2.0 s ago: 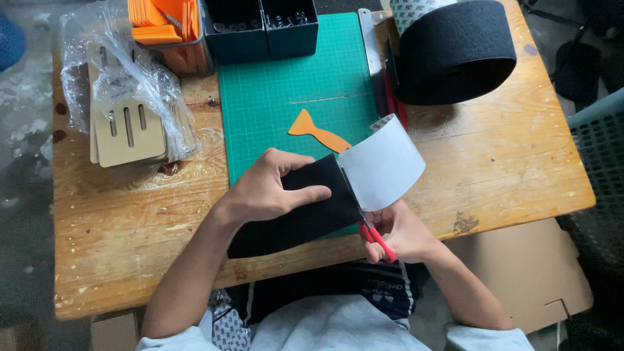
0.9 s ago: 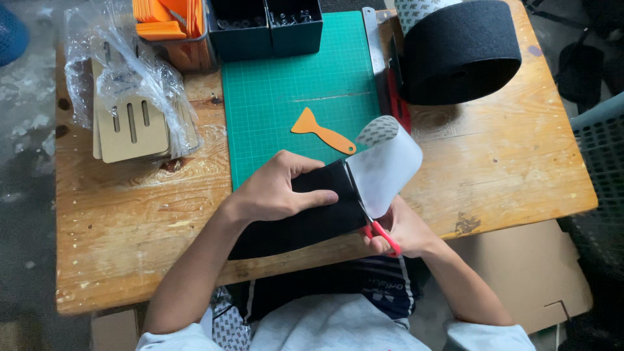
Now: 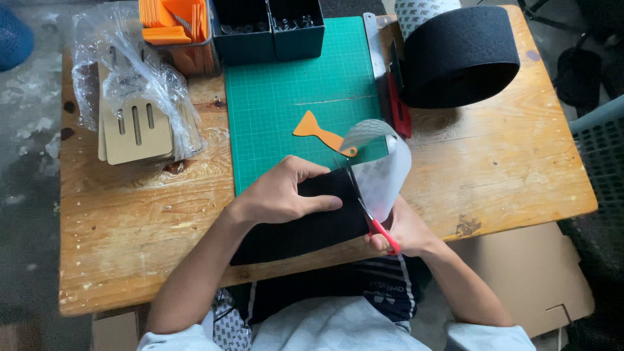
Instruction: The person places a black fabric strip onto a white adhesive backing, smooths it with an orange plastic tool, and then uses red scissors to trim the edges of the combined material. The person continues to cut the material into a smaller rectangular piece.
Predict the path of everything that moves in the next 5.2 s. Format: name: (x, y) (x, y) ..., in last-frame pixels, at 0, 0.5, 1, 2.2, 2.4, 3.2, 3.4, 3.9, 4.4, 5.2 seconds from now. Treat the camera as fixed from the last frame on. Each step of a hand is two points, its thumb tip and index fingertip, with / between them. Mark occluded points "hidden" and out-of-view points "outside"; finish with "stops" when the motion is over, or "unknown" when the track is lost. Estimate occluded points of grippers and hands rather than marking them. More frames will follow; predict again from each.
black fabric strip with 3M backing: (304, 223) (304, 226) (303, 227) (302, 230) (302, 232) (302, 232) (302, 232) (305, 214) (289, 151) (317, 136)
red scissors: (371, 220) (370, 218) (367, 216) (365, 214) (365, 212) (361, 200) (361, 200) (362, 137) (361, 139) (368, 115)
white backing paper offcut: (384, 170) (377, 170) (376, 178) (377, 181) (373, 178) (367, 165) (369, 163) (339, 109) (348, 95) (363, 72)
left hand: (341, 202)/(332, 205) (341, 203)/(335, 205) (341, 205)/(336, 208) (348, 207)/(339, 210) (349, 209)/(340, 211) (340, 207)/(338, 205) (340, 208)/(337, 207) (339, 184)/(335, 181) (261, 101)/(267, 103) (276, 111)/(272, 101)
right hand: (365, 242)/(357, 209) (350, 242)/(352, 201) (350, 242)/(348, 202) (343, 241)/(360, 214) (346, 237)/(361, 212) (349, 227)/(364, 210) (350, 224)/(366, 209) (358, 171)/(381, 131) (372, 157)/(379, 133) (368, 156)/(369, 155)

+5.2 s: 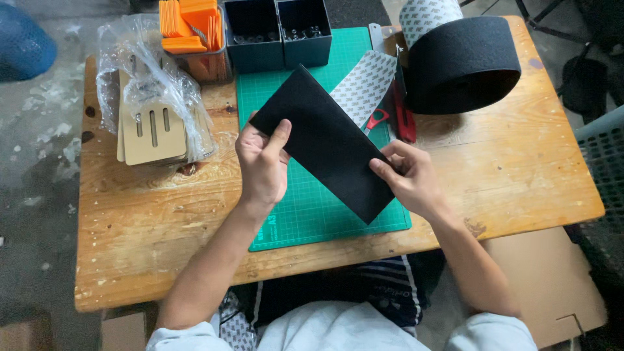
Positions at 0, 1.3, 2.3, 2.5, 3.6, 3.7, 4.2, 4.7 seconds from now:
black fabric strip with 3M backing: (325, 141) (265, 75) (264, 89) (262, 93) (226, 171) (225, 174) (228, 173) (231, 171)
red scissors: (373, 122) (368, 144) (376, 150) (376, 151) (360, 210) stops
left hand: (286, 117)/(282, 108) (295, 123)/(296, 110) (334, 155)/(327, 150) (333, 158)/(331, 138) (342, 184)/(351, 199) (343, 185)/(350, 199) (343, 188)/(346, 197) (348, 189)/(346, 196)
right hand: (373, 161)/(375, 160) (365, 165)/(378, 127) (384, 164)/(385, 146) (385, 164)/(390, 149) (355, 252)/(350, 206) (354, 250)/(351, 207) (352, 246)/(355, 202) (355, 247)/(357, 200)

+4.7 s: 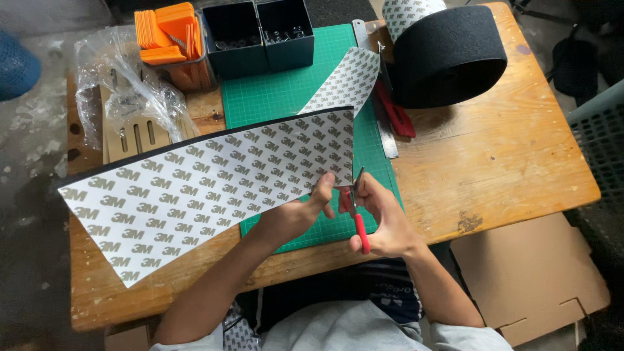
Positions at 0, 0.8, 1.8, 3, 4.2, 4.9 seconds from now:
black fabric strip with 3M backing: (218, 181) (220, 185) (220, 180) (230, 175) (238, 172) (236, 176)
red scissors: (355, 210) (356, 207) (354, 204) (359, 201) stops
left hand: (339, 192)/(337, 198) (343, 180)/(331, 208) (343, 175)/(324, 213) (344, 186)/(329, 226) (343, 189)/(345, 218) (345, 185)/(334, 224)
right hand: (349, 250)/(349, 202) (355, 249)/(352, 207) (350, 242)/(353, 211) (352, 238)/(355, 207) (354, 235)/(360, 197) (345, 233)/(358, 206)

